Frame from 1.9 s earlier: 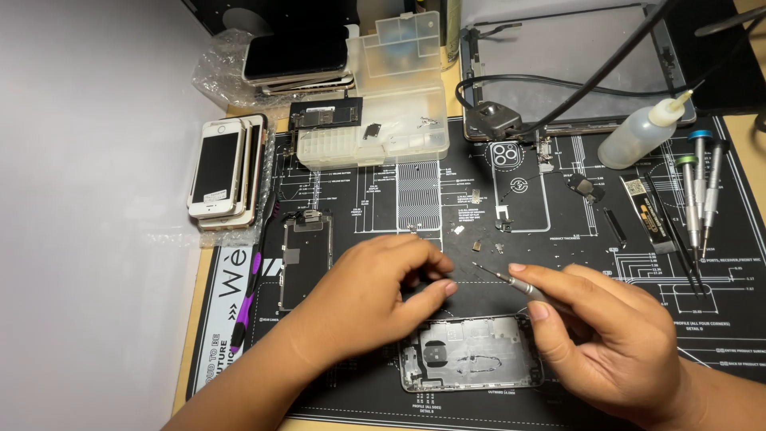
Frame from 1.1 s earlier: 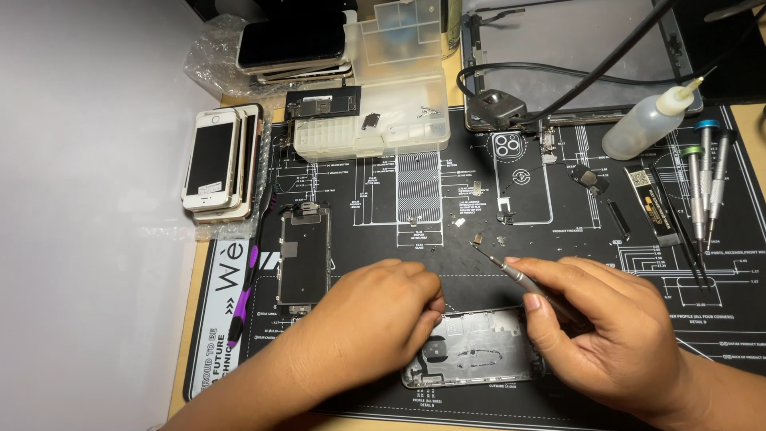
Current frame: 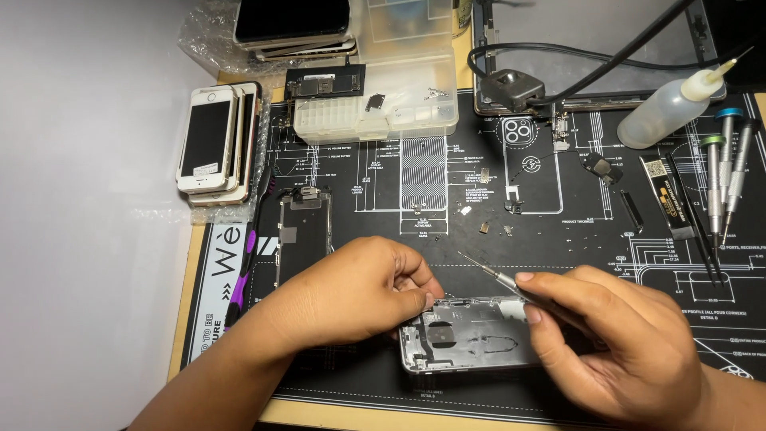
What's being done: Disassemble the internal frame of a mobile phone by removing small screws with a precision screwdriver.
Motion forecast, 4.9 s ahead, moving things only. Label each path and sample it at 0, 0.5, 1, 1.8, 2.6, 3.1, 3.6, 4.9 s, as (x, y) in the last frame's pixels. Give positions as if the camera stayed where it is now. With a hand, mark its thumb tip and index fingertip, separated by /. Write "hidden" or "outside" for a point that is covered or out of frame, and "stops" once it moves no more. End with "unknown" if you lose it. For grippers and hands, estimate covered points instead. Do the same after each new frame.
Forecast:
silver phone housing frame: (474, 335) (473, 335) (474, 336) (470, 327) (476, 301) (483, 315) (474, 319) (472, 301)
silver precision screwdriver with red cap: (534, 298) (530, 291) (528, 288) (524, 288) (573, 267) (574, 254) (559, 266) (550, 279)
left hand: (418, 295)/(438, 306) (415, 310)/(435, 312) (417, 302)/(437, 312) (422, 292)/(435, 303) (428, 271)/(449, 280) (427, 289)/(449, 301) (437, 295)/(438, 310) (429, 285)/(442, 288)
right hand: (532, 308)/(528, 277) (529, 298)/(520, 269) (520, 298)/(511, 268) (521, 296)/(513, 268) (560, 279)/(569, 241) (563, 274)/(573, 238) (552, 283)/(558, 245) (569, 290)/(565, 270)

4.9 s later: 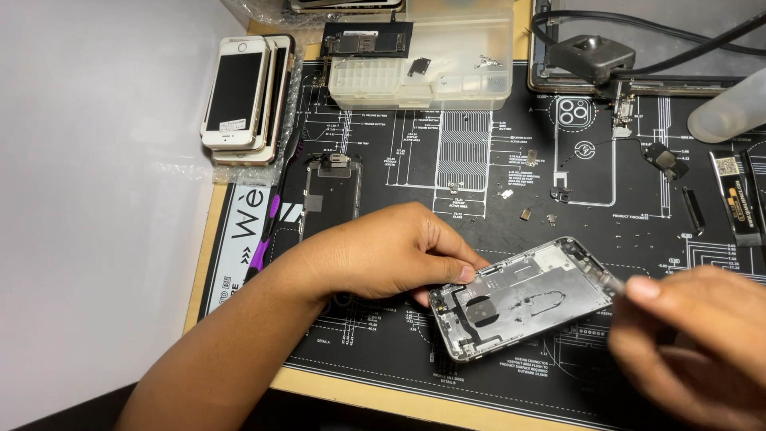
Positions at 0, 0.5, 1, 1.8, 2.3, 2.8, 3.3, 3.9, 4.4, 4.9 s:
silver precision screwdriver with red cap: (610, 284) (529, 336) (500, 328) (492, 324) (492, 331) (495, 329) (503, 330) stops
left hand: (473, 276)/(483, 281) (467, 286)/(477, 295) (457, 287)/(471, 291) (462, 289)/(470, 291) (466, 288)/(476, 288) (467, 286)/(474, 283) (474, 287)/(477, 283) stops
right hand: (628, 297)/(634, 276) (544, 368)/(540, 334) (513, 359)/(509, 326) (509, 341)/(497, 324) (516, 363)/(502, 327) (514, 361)/(508, 322) (532, 348)/(516, 320) (527, 342)/(525, 315) (531, 356)/(528, 319) (526, 342)/(525, 313)

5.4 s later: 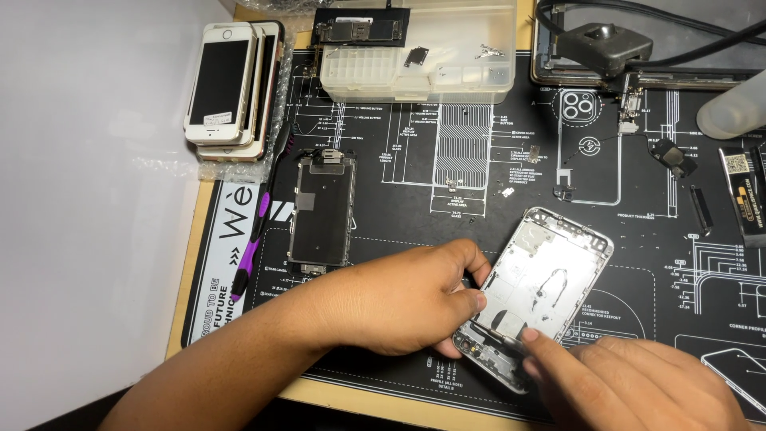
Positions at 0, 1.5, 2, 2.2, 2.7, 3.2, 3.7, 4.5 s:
silver phone housing frame: (534, 299) (529, 324) (531, 340) (537, 338) (533, 351) stops
silver precision screwdriver with red cap: (516, 344) (609, 351) (628, 330) (637, 324) (632, 301) (635, 288) (637, 291) (643, 301)
left hand: (484, 296)/(487, 293) (472, 295)/(494, 295) (493, 306)/(512, 300) (485, 310)/(521, 291) (486, 316)/(488, 309) (391, 169)/(392, 158) (408, 176)/(401, 172) (432, 207)/(438, 220)
right hand: (532, 360)/(535, 328) (585, 353)/(599, 314) (608, 320)/(612, 289) (617, 317)/(620, 286) (615, 306)/(609, 269) (616, 289)/(623, 263) (615, 293)/(623, 267) (622, 306)/(621, 280)

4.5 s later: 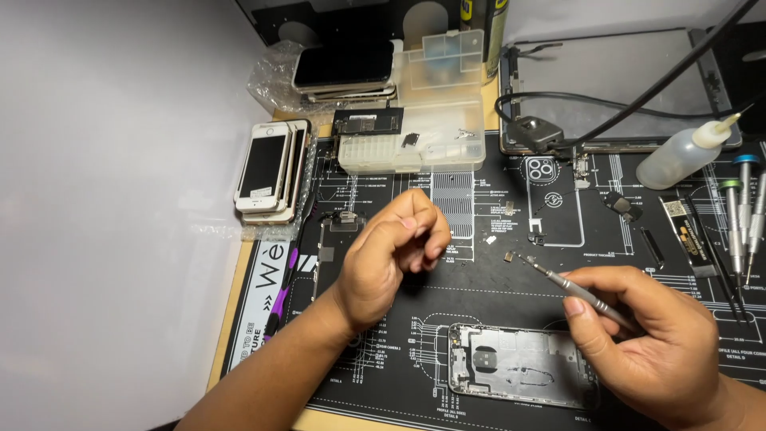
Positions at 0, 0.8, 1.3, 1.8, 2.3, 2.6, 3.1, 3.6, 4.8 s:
silver phone housing frame: (523, 366) (523, 366) (523, 366) (523, 366) (523, 366) (523, 366) (526, 365) (506, 338) (508, 341)
silver precision screwdriver with red cap: (586, 298) (581, 314) (570, 306) (571, 305) (573, 306) (580, 303) (613, 293) (592, 294) (587, 301)
left hand: (413, 229)/(419, 238) (490, 251)/(509, 260) (497, 257)/(511, 262) (500, 261)/(516, 263) (503, 264)/(517, 261) (492, 249)/(518, 248) (504, 401)/(501, 320) (502, 384)/(459, 329) (464, 321)/(467, 318)
right hand: (572, 304)/(568, 283) (569, 315)/(566, 294) (566, 317)/(557, 281) (571, 317)/(561, 282) (569, 315)/(560, 279) (575, 311)/(566, 278) (607, 296)/(598, 268) (580, 293)/(573, 267) (582, 301)/(573, 281)

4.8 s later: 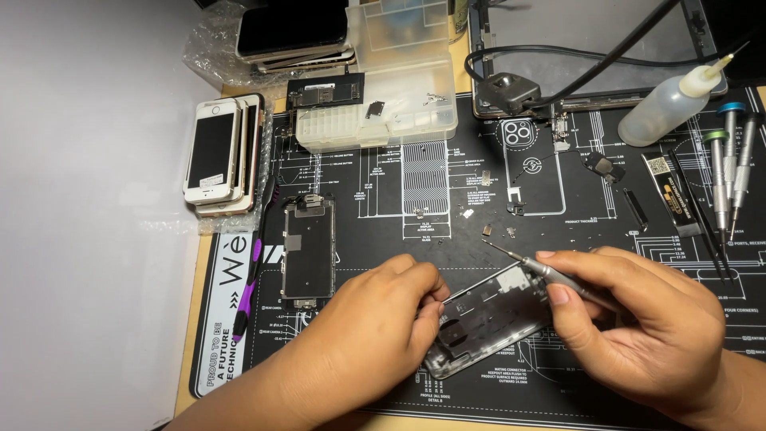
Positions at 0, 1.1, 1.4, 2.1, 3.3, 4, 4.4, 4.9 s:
silver phone housing frame: (485, 318) (508, 238) (511, 233) (514, 234) (517, 238) (517, 241) (520, 245) (523, 247)
silver precision screwdriver with red cap: (559, 279) (513, 267) (510, 265) (510, 265) (523, 275) (530, 282) stops
left hand: (434, 306)/(438, 302) (454, 257)/(466, 233) (453, 255)/(466, 233) (456, 257)/(469, 235) (461, 262)/(477, 234) (463, 268)/(475, 237) (463, 270)/(478, 241) (465, 273)/(482, 247)
right hand: (554, 278)/(544, 257) (523, 283)/(524, 265) (522, 280)/(523, 263) (522, 278)/(521, 261) (531, 283)/(525, 260) (525, 291)/(536, 262) (533, 296)/(531, 269) (528, 295)/(535, 255)

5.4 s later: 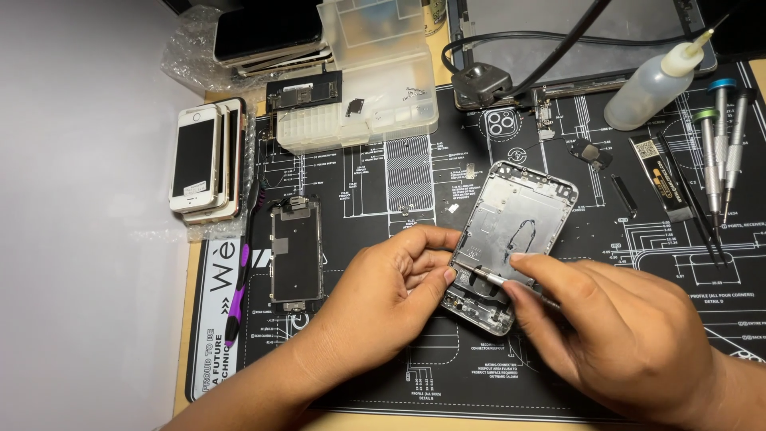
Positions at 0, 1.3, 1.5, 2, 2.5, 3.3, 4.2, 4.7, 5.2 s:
silver phone housing frame: (509, 247) (491, 287) (498, 294) (499, 290) (376, 243) (443, 317) (473, 336) (472, 341) (409, 311)
silver precision screwdriver with red cap: (507, 284) (637, 244) (656, 250) (644, 241) (645, 245) (590, 244) (552, 259) (577, 238) (588, 281)
left hand: (450, 275)/(467, 245) (439, 262)/(444, 229) (445, 269)/(439, 262) (445, 264)/(438, 262) (341, 197)/(316, 167) (472, 324)/(500, 254) (457, 378)/(491, 282) (489, 417)/(501, 279) (514, 414)/(520, 297)
right hand: (514, 289)/(524, 261) (550, 263)/(618, 289) (557, 259)/(626, 298) (552, 255)/(616, 290) (577, 260)/(599, 286) (528, 266)/(585, 287) (540, 282)/(523, 281) (535, 258)/(591, 277) (571, 371)/(583, 343)

